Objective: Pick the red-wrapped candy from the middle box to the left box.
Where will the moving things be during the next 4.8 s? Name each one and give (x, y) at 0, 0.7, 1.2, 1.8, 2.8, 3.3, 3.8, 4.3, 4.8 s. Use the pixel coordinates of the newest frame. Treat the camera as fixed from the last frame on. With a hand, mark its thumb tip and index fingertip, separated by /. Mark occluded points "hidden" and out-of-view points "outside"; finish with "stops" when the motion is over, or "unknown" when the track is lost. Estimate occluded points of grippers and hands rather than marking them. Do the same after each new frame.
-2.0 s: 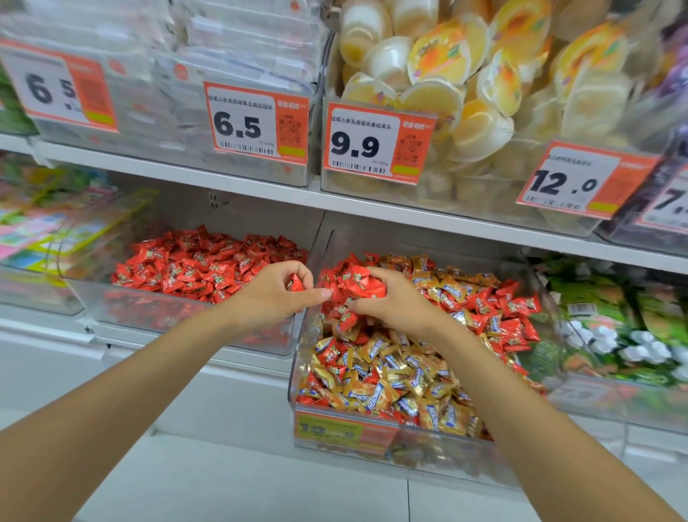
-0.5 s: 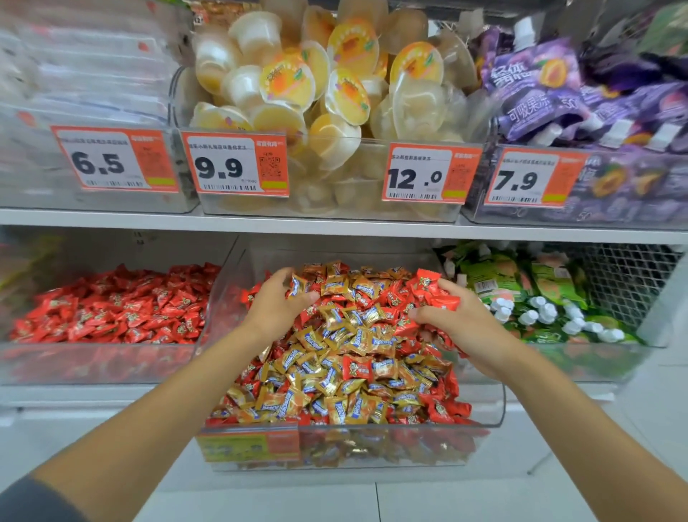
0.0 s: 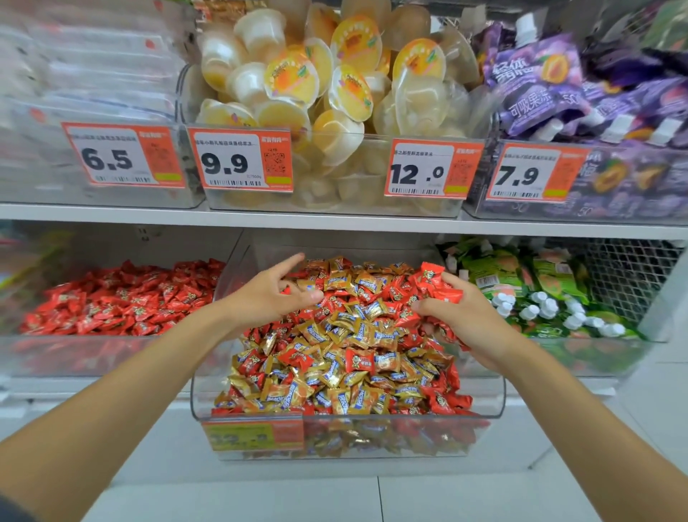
bunch of red-wrapped candies: (436, 286) (426, 287) (421, 283) (441, 286) (434, 288) (431, 293) (427, 295) (263, 277) (104, 299)
bunch of red-wrapped candies: (288, 291) (333, 290) (310, 286) (341, 308) (333, 300) (328, 309) (303, 296) (119, 281) (78, 282)
left hand: (324, 293)/(312, 257) (349, 306)/(339, 283) (345, 294)/(332, 297) (355, 323)/(352, 308) (364, 317)/(363, 301) (350, 323)/(361, 319) (336, 310)/(317, 314) (134, 295)/(141, 275) (97, 308)/(80, 250)
right hand: (410, 308)/(416, 300) (401, 307)/(409, 283) (395, 308)/(403, 284) (413, 307)/(416, 293) (409, 310)/(414, 300) (406, 316)/(408, 297) (402, 318)/(404, 297) (238, 303)/(243, 280) (98, 294)/(152, 253)

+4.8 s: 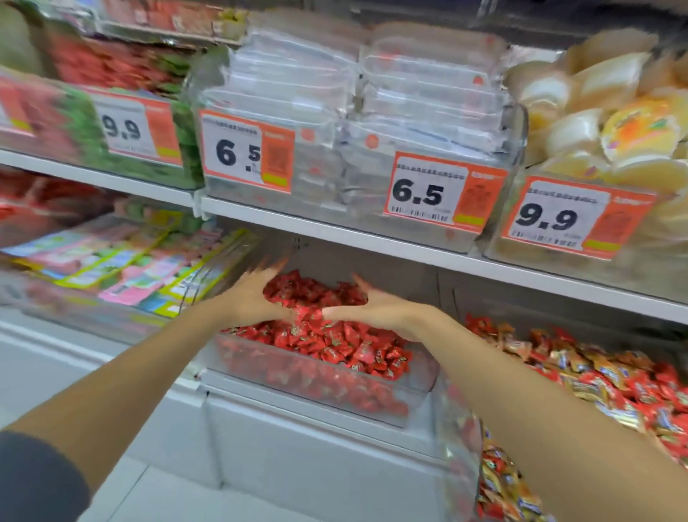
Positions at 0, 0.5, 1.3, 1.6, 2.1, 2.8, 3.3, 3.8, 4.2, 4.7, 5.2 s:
bunch of red-wrapped candies: hidden hidden hidden hidden hidden (547, 407) (516, 420) (493, 427) (558, 441) (660, 429) (686, 426)
left hand: (298, 322)/(283, 258) (377, 345)/(383, 325) (482, 397)/(503, 367) (480, 397)/(499, 370) (492, 396)/(502, 372) (488, 396)/(503, 376) (489, 396)/(499, 375) (490, 396)/(503, 376) (491, 393)/(500, 377) (500, 382)/(519, 362) (520, 372)/(467, 326)
right hand: (321, 314)/(350, 275) (517, 370)/(510, 372) (511, 450)/(505, 431) (485, 445)/(471, 417) (528, 395)/(535, 383) (530, 413)/(519, 416) (486, 441)/(495, 430) (463, 449)/(476, 431) (528, 461)/(521, 456) (632, 431)/(609, 418) (657, 421)/(636, 418)

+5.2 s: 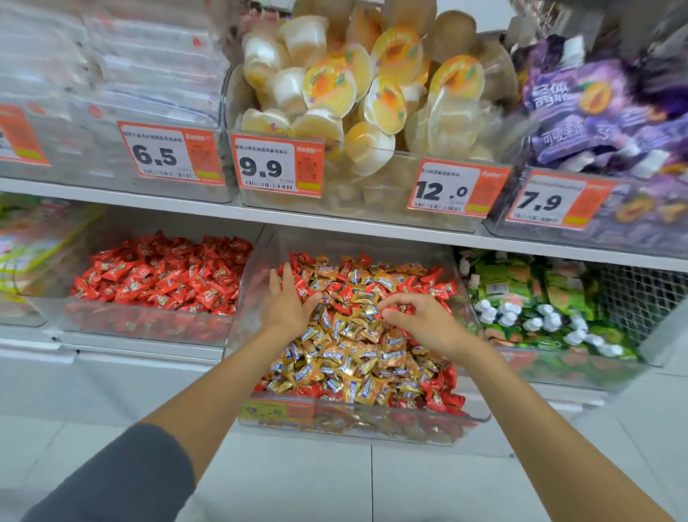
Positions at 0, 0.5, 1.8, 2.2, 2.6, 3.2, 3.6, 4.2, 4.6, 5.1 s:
bunch of red-wrapped candies: (400, 310) (392, 298) (326, 289) (306, 307) (276, 347) (275, 345) (310, 323) (312, 342) (271, 374) (319, 308)
bunch of red-wrapped candies: (300, 283) (299, 278) (233, 275) (231, 275) (233, 278) stops
left hand: (320, 291)/(286, 261) (314, 278)/(304, 276) (263, 285)/(247, 270) (259, 283)/(245, 270) (258, 281)/(247, 271) stops
right hand: (382, 310)/(373, 310) (376, 300)/(368, 300) (317, 305)/(321, 297) (294, 321)/(304, 316) (255, 365)/(251, 367) (256, 364)/(259, 360) (303, 337)/(287, 335) (301, 370)/(303, 357) (260, 394)/(245, 383) (301, 322)/(303, 320)

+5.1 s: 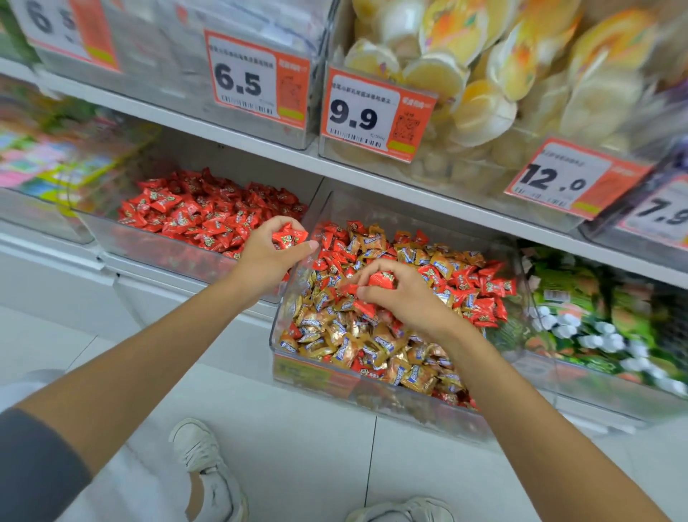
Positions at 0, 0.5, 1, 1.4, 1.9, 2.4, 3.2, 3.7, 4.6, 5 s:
bunch of red-wrapped candies: (378, 283) (296, 218) hidden hidden hidden hidden hidden hidden hidden hidden
bunch of red-wrapped candies: (288, 237) (164, 198) hidden hidden hidden hidden hidden hidden hidden hidden
bunch of red-wrapped candies: hidden hidden hidden hidden (381, 331) (375, 332) (365, 333) (413, 306) (361, 335) (381, 313)
left hand: (315, 241)/(305, 235) (190, 203)/(172, 186) (181, 220)/(168, 174) (286, 232)/(289, 220) (327, 265)/(338, 225) (328, 255)/(334, 228) (313, 253)/(317, 217) (318, 245)/(315, 218) (312, 251)/(312, 225) (314, 269)/(315, 226)
right hand: (356, 293)/(360, 293) (278, 226)/(278, 224) (226, 233)/(238, 183) (344, 305)/(332, 303) (372, 338)/(377, 333) (376, 300)/(364, 283) (340, 347)/(348, 334) (386, 304)/(381, 309) (345, 348)/(357, 334) (360, 313)/(357, 306)

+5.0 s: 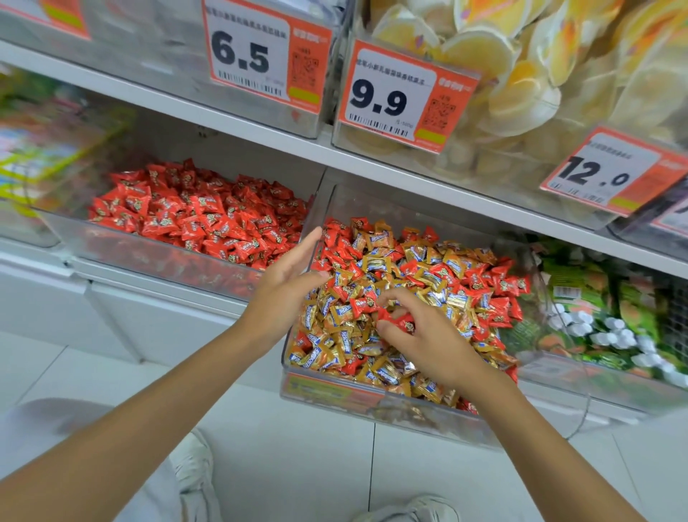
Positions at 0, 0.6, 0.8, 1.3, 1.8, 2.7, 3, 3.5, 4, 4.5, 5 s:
bunch of red-wrapped candies: (400, 320) (361, 351) (393, 318) (375, 299) (407, 313) (334, 328) (325, 333) (392, 321) (498, 326) (570, 372) (647, 395)
left hand: (326, 273)/(324, 225) (323, 260)/(320, 227) (325, 260)/(320, 227) (324, 261)/(320, 229) (324, 260)/(321, 228) (323, 261)/(321, 230) (324, 259)/(321, 228) (325, 258)/(321, 226) (332, 260)/(320, 228) (395, 282)/(402, 266) (527, 406)/(530, 379)
right hand: (376, 320)/(372, 312) (339, 370)/(345, 352) (366, 329)/(369, 328) (358, 307)/(369, 308) (392, 282)/(391, 302) (302, 337)/(299, 334) (304, 348)/(296, 319) (365, 311)/(369, 318) (470, 304)/(477, 313) (558, 331)/(550, 356) (608, 362)/(613, 379)

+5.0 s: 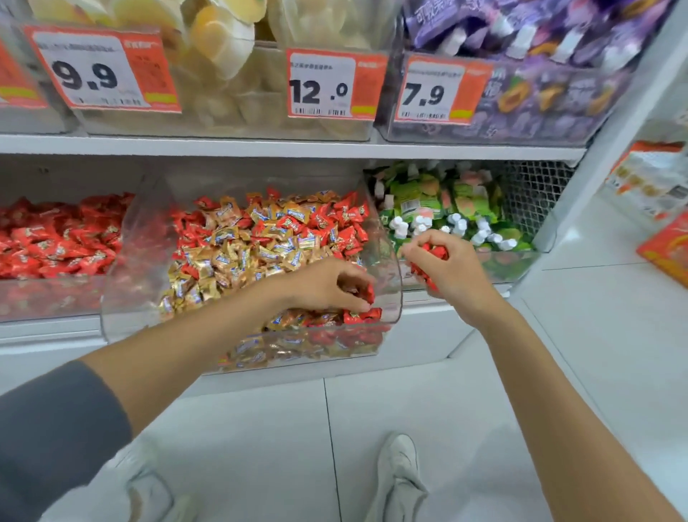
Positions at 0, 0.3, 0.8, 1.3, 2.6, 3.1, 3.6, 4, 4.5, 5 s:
bunch of red-wrapped candies: (432, 262) (433, 269) (435, 277) (429, 277) (428, 278) (428, 275) (425, 276) (430, 272) (426, 271) (425, 270)
bunch of red-wrapped candies: (364, 293) (366, 311) (340, 260) (349, 269) (334, 264) (325, 258) (354, 298) (306, 275) (286, 287) (321, 270)
left hand: (369, 309)/(376, 287) (371, 328)/(374, 311) (355, 259)/(371, 255) (370, 283)/(362, 281) (352, 266)/(339, 256) (338, 245)/(343, 247) (355, 342)/(358, 314) (330, 272)/(344, 279) (302, 304)/(302, 290) (334, 285)/(335, 279)
right hand: (402, 247)/(406, 259) (408, 258)/(414, 268) (410, 266)/(414, 274) (404, 265)/(410, 274) (404, 266)/(410, 274) (403, 264)/(408, 272) (400, 264)/(407, 273) (405, 258)/(409, 264) stops

